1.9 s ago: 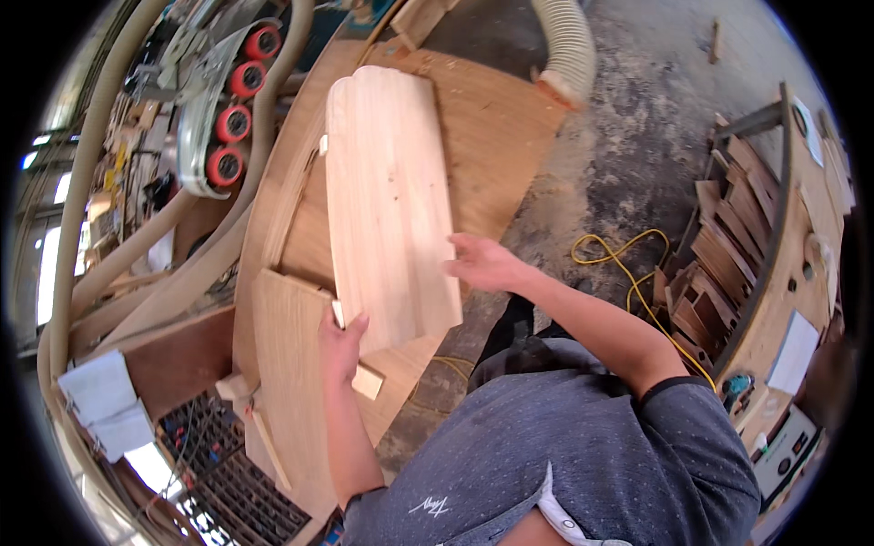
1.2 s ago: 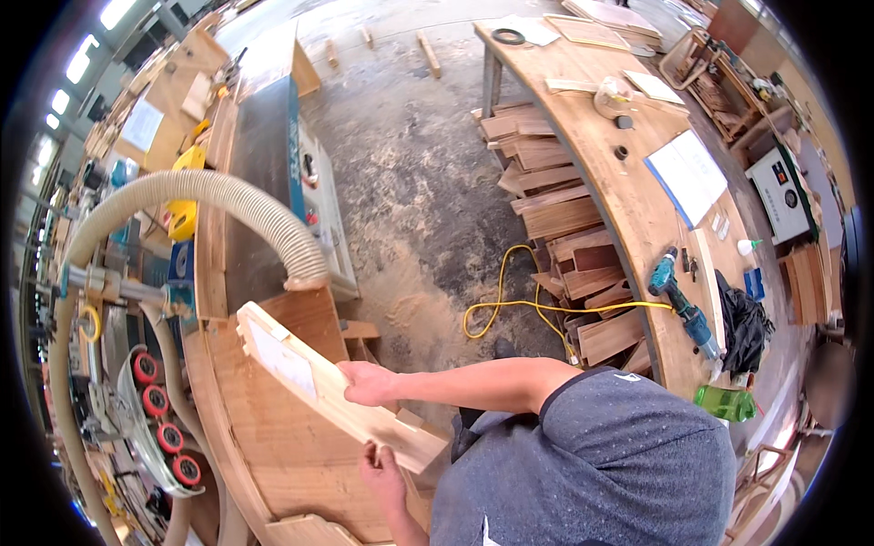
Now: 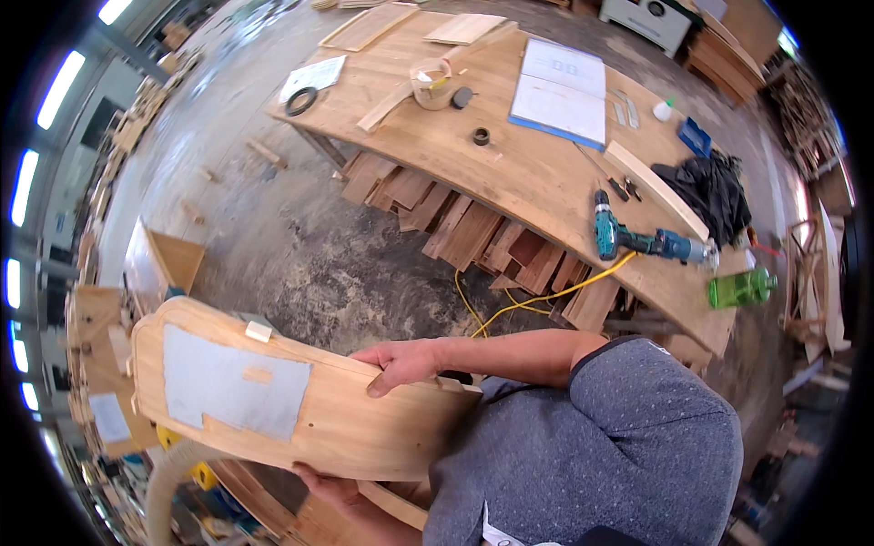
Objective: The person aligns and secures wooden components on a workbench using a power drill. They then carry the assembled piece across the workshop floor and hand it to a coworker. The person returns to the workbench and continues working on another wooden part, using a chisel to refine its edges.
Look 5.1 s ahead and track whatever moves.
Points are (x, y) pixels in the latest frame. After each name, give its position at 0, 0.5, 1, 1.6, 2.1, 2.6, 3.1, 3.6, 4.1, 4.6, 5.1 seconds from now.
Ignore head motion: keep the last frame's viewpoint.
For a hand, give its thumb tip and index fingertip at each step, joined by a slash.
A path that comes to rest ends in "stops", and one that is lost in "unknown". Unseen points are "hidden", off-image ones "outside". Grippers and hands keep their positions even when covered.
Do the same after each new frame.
wooden panel with grey patch: (294, 399) (253, 326) (214, 267) (170, 231) (171, 181) (175, 127) (207, 78) (247, 42) (255, 25) (267, 13) (274, 11)
left hand: (295, 467)/(301, 438) (229, 383)/(247, 360) (201, 311)/(212, 303) (162, 263)/(175, 264) (159, 208)/(171, 213) (161, 151)/(168, 154) (189, 97)/(199, 98) (229, 56)/(235, 56) (237, 39)/(246, 40) (247, 25)/(257, 28) (257, 24)/(261, 25)
right hand: (374, 400)/(339, 383) (301, 345)/(288, 322) (255, 266)/(254, 258) (192, 212)/(196, 213) (184, 168)/(188, 169) (189, 117)/(193, 119) (216, 75)/(222, 76) (248, 49)/(256, 50) (261, 29)/(268, 29) (268, 19)/(275, 20) (277, 19)/(285, 19)

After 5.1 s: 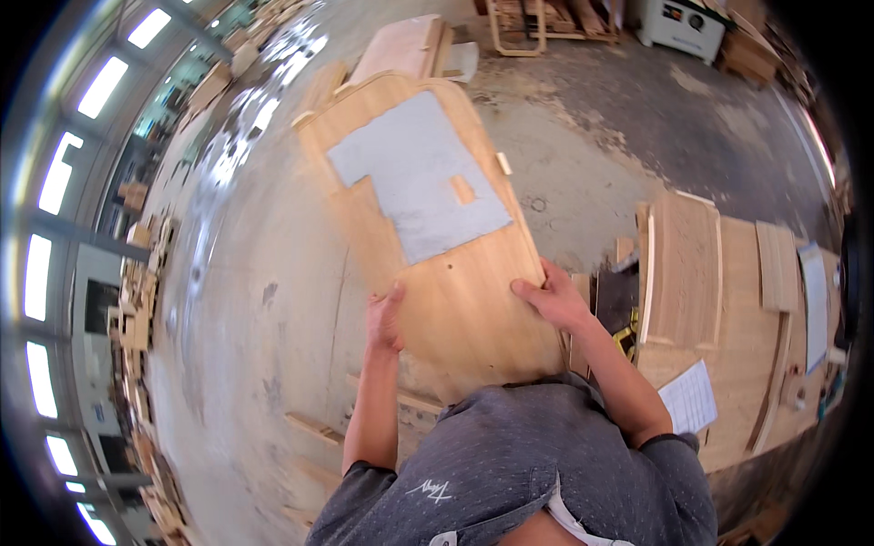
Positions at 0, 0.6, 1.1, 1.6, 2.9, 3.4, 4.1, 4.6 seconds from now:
wooden panel with grey patch: (440, 232) (441, 237) (441, 236) (438, 242) (441, 213) (517, 191) (512, 141) (438, 111)
left hand: (403, 284)/(408, 277) (412, 287)/(413, 275) (409, 288)/(413, 278) (385, 285)/(404, 277) (412, 256)/(424, 252) (444, 240)/(459, 240) (414, 222)/(417, 225) (369, 202)/(367, 204)
right hand: (514, 285)/(517, 269) (520, 278)/(520, 262) (516, 281)/(518, 262) (505, 284)/(507, 273) (507, 230)/(510, 221) (539, 176)/(539, 182) (539, 143)/(536, 144) (455, 102)/(455, 105)

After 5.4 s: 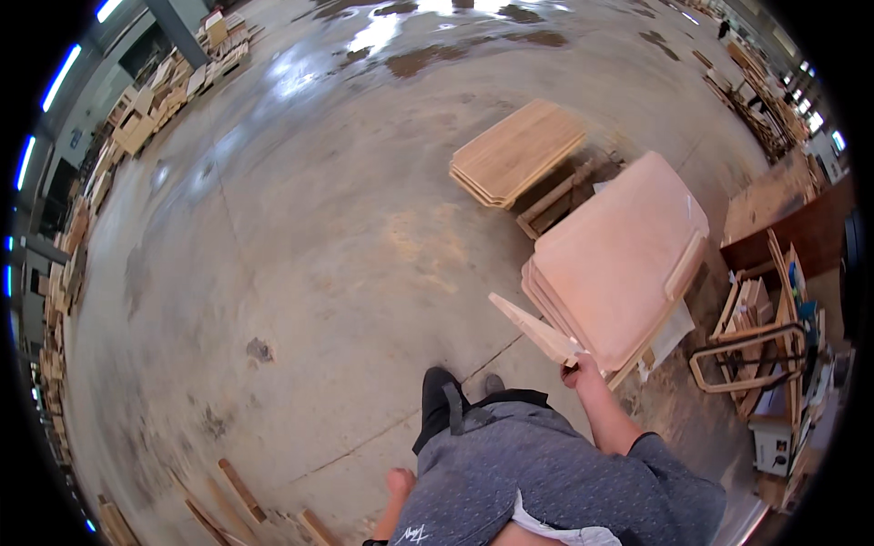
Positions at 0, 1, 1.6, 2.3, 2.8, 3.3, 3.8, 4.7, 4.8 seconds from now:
wooden panel with grey patch: (539, 332) (449, 157) (466, 85) (518, 28) (567, 11) (609, 18) (638, 31) (672, 40) (674, 40)
left hand: (404, 470)/(402, 470) (310, 229)/(311, 233) (343, 110)/(344, 112) (476, 14)/(480, 21) (536, 6)/(536, 14) (581, 10)/(581, 14) (615, 22)/(614, 25) (659, 32)/(658, 34) (662, 33)/(661, 35)
right hand: (574, 352)/(570, 353) (468, 162)/(467, 161) (482, 85)/(483, 90) (528, 35)/(526, 42) (570, 13)/(573, 19) (610, 19)/(613, 25) (643, 34)/(644, 40) (675, 46)/(674, 49) (679, 46)/(678, 49)

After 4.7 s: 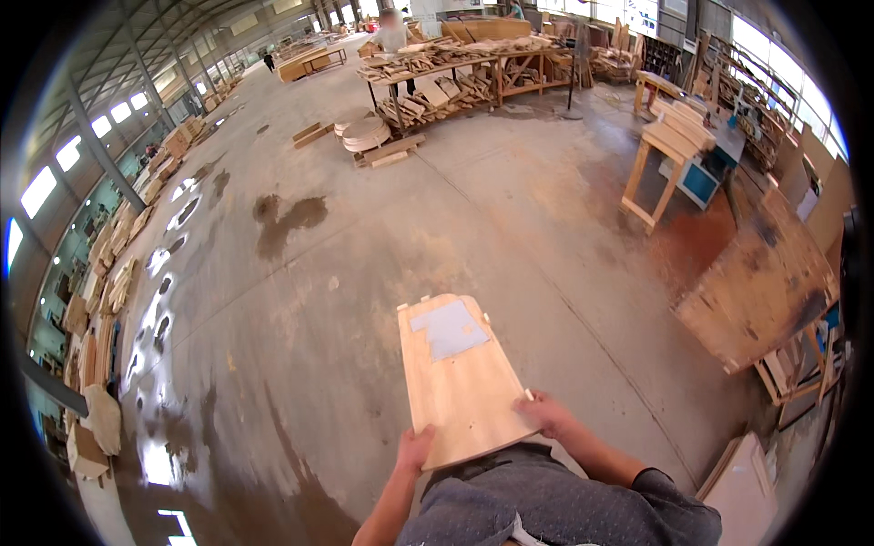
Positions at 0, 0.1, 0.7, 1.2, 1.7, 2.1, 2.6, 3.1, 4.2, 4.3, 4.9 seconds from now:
wooden panel with grey patch: (459, 375) (443, 347) (400, 189) (399, 133) (396, 100) (406, 79) (406, 65) (400, 58) (393, 56) stops
left hand: (434, 427)/(435, 427) (421, 402)/(423, 403) (383, 239)/(387, 243) (385, 171)/(387, 175) (385, 129)/(387, 133) (395, 100)/(396, 104) (397, 84)/(398, 87) (393, 73)/(393, 75) (387, 70)/(387, 73) stops
right hand: (514, 405)/(512, 403) (502, 374)/(500, 374) (446, 221)/(447, 226) (434, 155)/(436, 159) (421, 110)/(422, 114) (428, 93)/(429, 96) (426, 73)/(428, 76) (418, 64)/(420, 66) (431, 76)/(435, 80) (432, 76)/(436, 80) (442, 85)/(446, 90)

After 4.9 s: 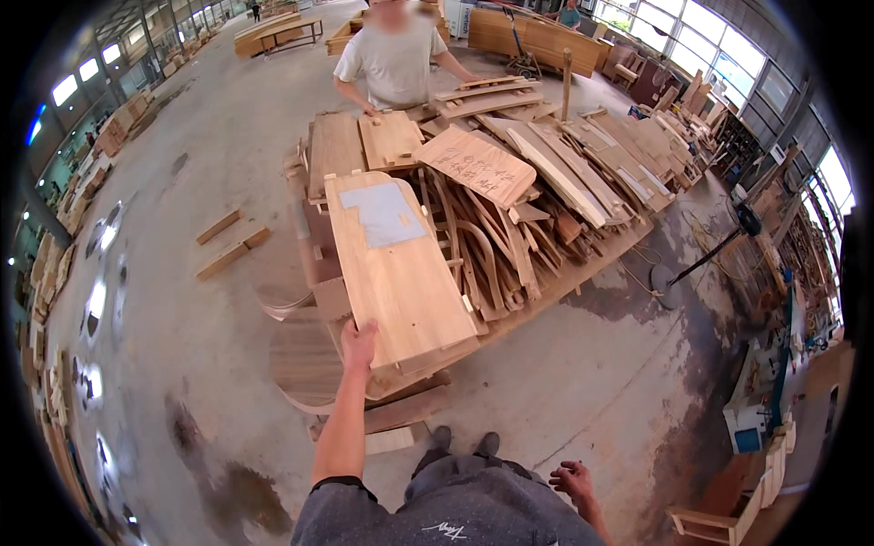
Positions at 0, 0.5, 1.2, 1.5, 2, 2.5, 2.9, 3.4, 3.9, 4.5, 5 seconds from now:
left hand: (374, 319)/(373, 320) (378, 327)/(373, 332) (387, 340)/(375, 336) (380, 342)/(357, 330) (401, 310)/(381, 284) (399, 306)/(389, 281) unknown
right hand: (560, 471)/(562, 465) (564, 473)/(566, 469) (567, 478)/(567, 476) (564, 478)/(564, 475) (564, 477)/(565, 474) (564, 480)/(561, 481) (561, 475)/(560, 474) (548, 461)/(548, 457) (493, 345)/(495, 339) (432, 270)/(440, 271) (408, 268)/(409, 263)

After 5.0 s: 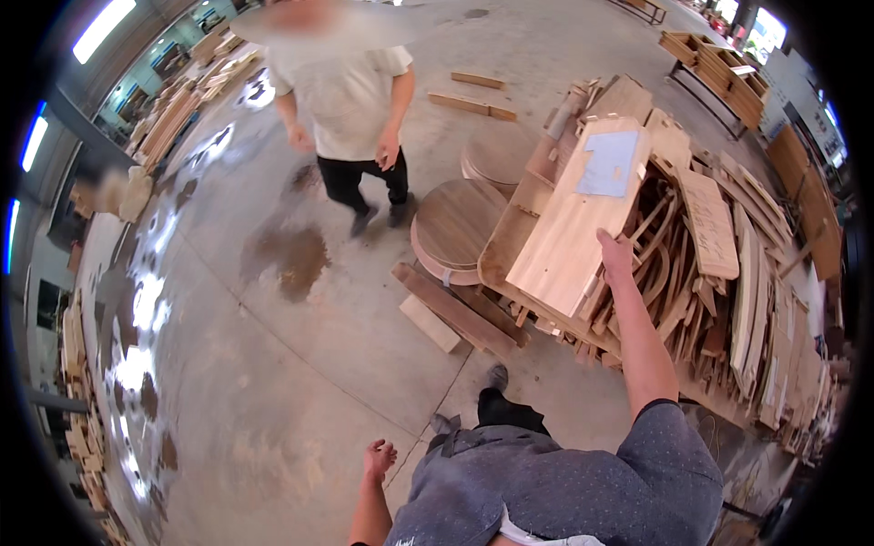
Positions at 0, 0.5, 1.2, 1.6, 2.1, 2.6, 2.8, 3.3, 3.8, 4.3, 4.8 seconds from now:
wooden panel with grey patch: (584, 216) (457, 286) (327, 350) (321, 331) (348, 208) (348, 208) (348, 208) (348, 208) hidden hidden hidden
left hand: (391, 446)/(386, 442) (377, 464)/(373, 460) (418, 541)/(420, 539) (414, 526)/(413, 523) (436, 522)/(439, 520) outside outside unknown
right hand: (598, 231)/(600, 230) (534, 301)/(510, 292) (371, 351)/(366, 338) (356, 343)/(352, 333) (320, 343)/(316, 348) (339, 467)/(342, 466) (337, 488)/(340, 487) (290, 492)/(294, 489) (256, 511)/(259, 505) (206, 528)/(208, 527) (179, 536)/(182, 534)

